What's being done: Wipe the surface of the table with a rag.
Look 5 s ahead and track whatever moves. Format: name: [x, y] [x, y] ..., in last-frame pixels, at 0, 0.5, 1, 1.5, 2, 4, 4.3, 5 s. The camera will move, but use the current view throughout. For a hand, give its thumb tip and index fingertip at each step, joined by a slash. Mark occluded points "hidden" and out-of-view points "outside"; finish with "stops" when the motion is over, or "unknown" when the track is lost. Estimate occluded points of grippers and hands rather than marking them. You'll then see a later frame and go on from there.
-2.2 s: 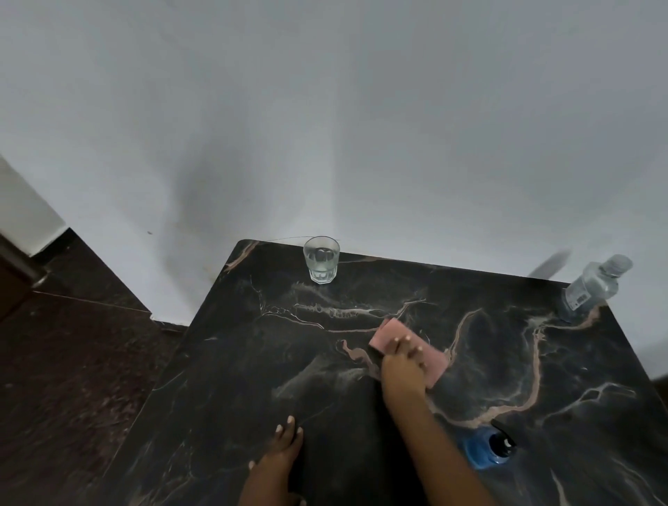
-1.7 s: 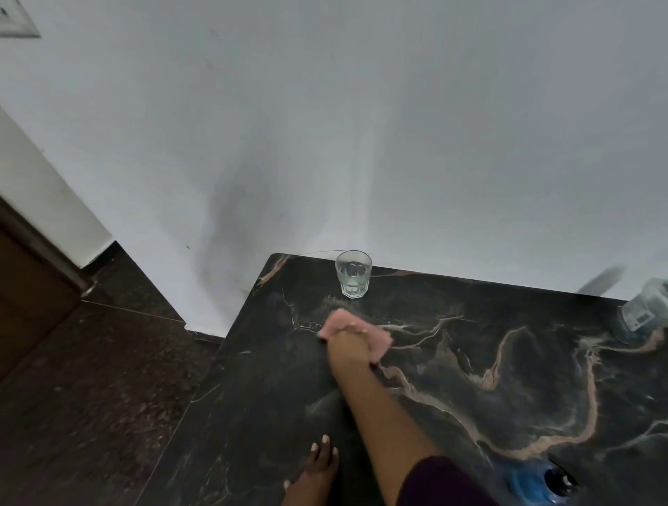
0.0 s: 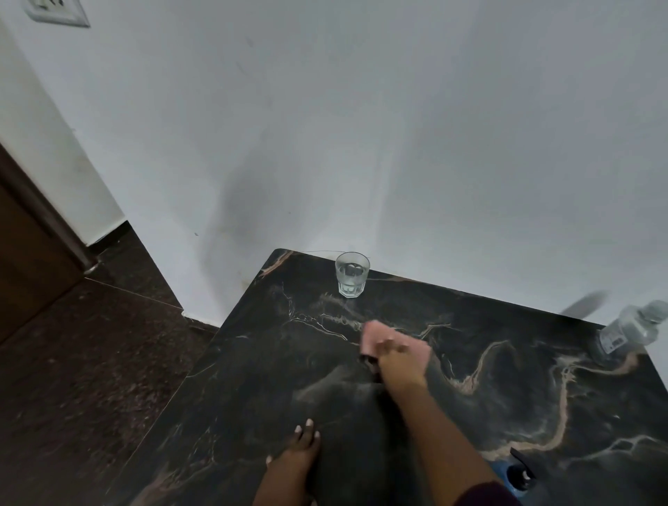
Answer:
pink folded rag: [396, 347] [369, 391] [333, 449] [385, 376] [338, 481] outside [425, 463] [369, 495]

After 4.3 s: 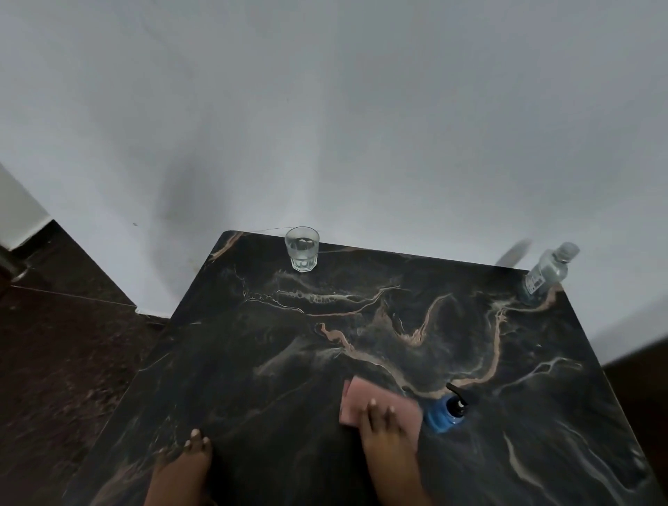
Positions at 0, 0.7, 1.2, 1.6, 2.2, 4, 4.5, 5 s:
pink folded rag: [381, 411] [331, 446] [330, 362] [316, 414] [336, 443] [369, 377] [394, 322] [375, 480]
left hand: [225, 447]/[212, 404] [209, 500]/[208, 426] [210, 485]/[208, 429] [212, 482]/[210, 424] [274, 475]/[285, 379] [276, 467]/[280, 381] [274, 472]/[277, 382] [275, 475]/[276, 381]
right hand: [378, 433]/[370, 423] [330, 490]/[325, 488] [330, 382]/[321, 356] [321, 444]/[309, 413] [345, 490]/[328, 449] [367, 379]/[363, 350] [383, 328]/[386, 303] outside/[310, 502]

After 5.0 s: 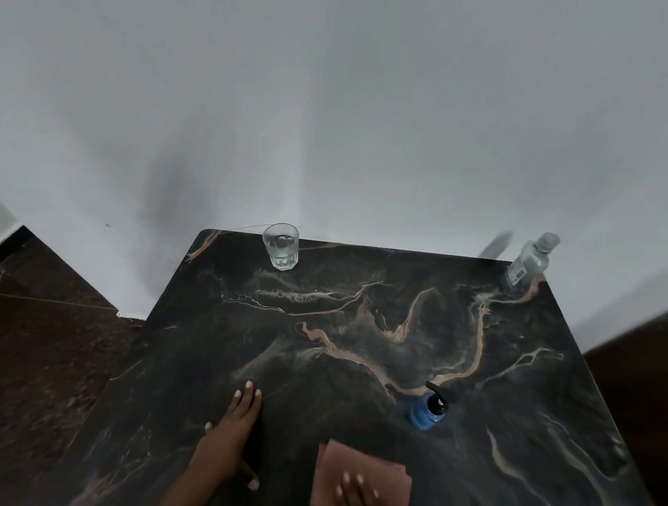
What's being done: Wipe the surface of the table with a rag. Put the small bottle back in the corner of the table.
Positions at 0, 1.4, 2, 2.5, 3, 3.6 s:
pink folded rag: [361, 479] [317, 376] [318, 382] [313, 390] stops
small blue pump bottle: [428, 409] [428, 409] [428, 409] [428, 409] [438, 390] [489, 281]
left hand: [254, 482]/[255, 385] [321, 405]/[316, 360] [327, 416]/[335, 380] [441, 446]/[439, 396] [447, 408]/[444, 376] [491, 291]/[485, 269]
right hand: outside [329, 398]/[324, 367] [335, 418]/[319, 391] [443, 459]/[460, 405] [445, 413]/[441, 370] [492, 291]/[495, 275]

